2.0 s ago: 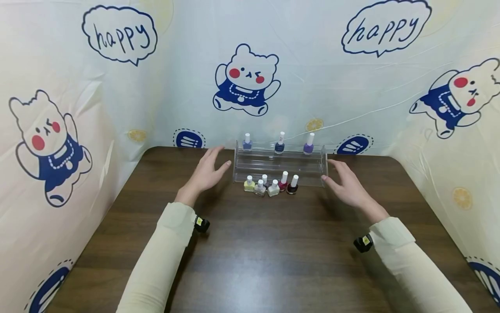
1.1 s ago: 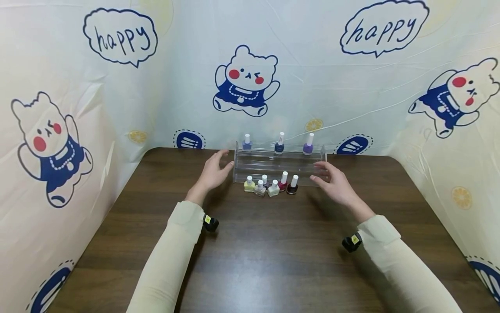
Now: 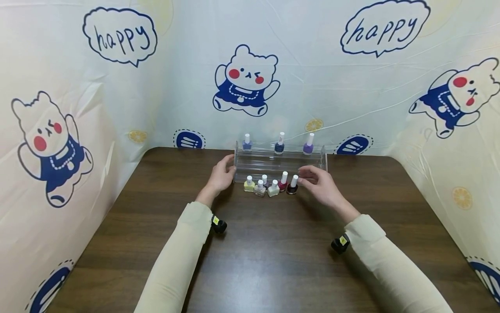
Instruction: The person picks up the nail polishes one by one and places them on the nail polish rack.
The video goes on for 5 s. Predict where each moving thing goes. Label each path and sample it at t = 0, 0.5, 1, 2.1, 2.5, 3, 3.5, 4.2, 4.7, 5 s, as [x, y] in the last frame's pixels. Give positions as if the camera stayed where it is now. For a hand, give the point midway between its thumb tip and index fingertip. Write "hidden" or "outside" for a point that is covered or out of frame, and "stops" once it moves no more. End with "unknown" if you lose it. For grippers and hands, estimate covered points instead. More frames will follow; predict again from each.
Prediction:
dark maroon nail polish bottle: [293, 186] [293, 186] [292, 186] [295, 184] [297, 183] [301, 179] [308, 170] [313, 160] stops
right hand: [292, 176] [287, 179] [286, 179] [289, 176] [292, 175] [295, 170] [304, 162] [309, 152] stops

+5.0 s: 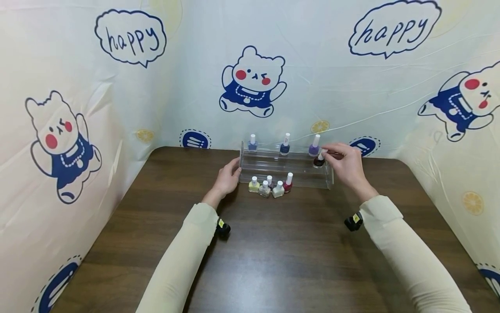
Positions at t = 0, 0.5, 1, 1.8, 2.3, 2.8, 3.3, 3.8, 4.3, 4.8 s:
right hand: [315, 150] [315, 150] [313, 151] [310, 153] [310, 153] [309, 154] [309, 153] [315, 153] [316, 157] [312, 161]

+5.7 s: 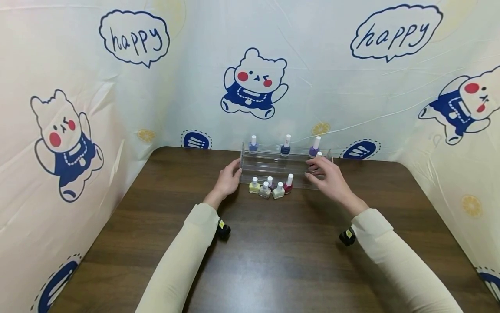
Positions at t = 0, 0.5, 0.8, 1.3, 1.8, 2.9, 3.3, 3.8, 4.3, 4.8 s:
red nail polish bottle: [288, 184] [288, 184] [288, 184] [288, 184] [288, 185] [289, 185] [290, 183] [292, 178] [293, 173] [292, 169]
right hand: [299, 170] [291, 173] [287, 175] [282, 177] [281, 179] [282, 176] [284, 174] [286, 170] [286, 165] [285, 160]

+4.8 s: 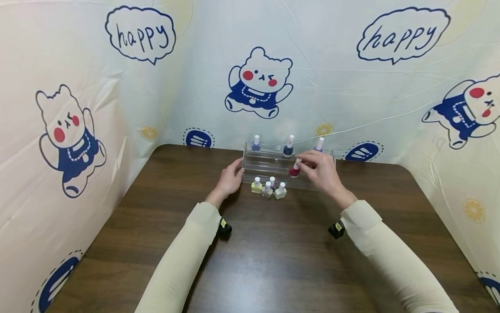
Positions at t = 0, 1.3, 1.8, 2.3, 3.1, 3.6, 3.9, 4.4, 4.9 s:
red nail polish bottle: [295, 170] [290, 159] stops
right hand: [289, 160] [283, 150] [282, 150] [281, 153] [282, 152] [284, 153] [289, 157] [287, 169] [283, 177]

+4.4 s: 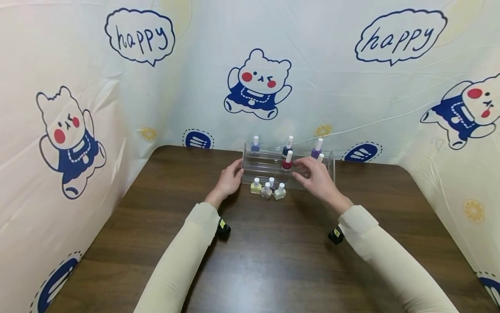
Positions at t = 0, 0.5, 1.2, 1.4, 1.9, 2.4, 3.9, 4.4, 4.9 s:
pale green square nail polish bottle: [280, 192] [280, 192] [279, 193] [279, 193] [280, 194] [283, 193] [301, 182] [308, 179] [313, 180]
right hand: [286, 169] [283, 178] [273, 188] [272, 188] [272, 189] [275, 186] [295, 176] [302, 173] [308, 174]

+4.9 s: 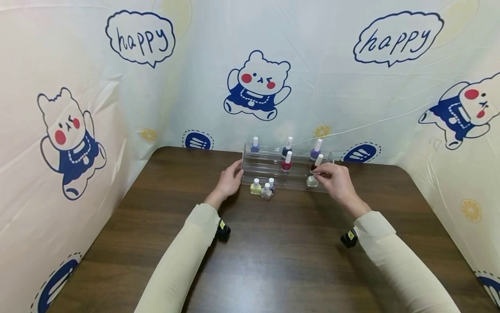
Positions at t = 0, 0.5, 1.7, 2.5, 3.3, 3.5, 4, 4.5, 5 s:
right hand: [307, 175] [311, 175] [311, 176] [316, 177] [308, 181] [304, 180] [294, 179] [285, 179] [276, 180]

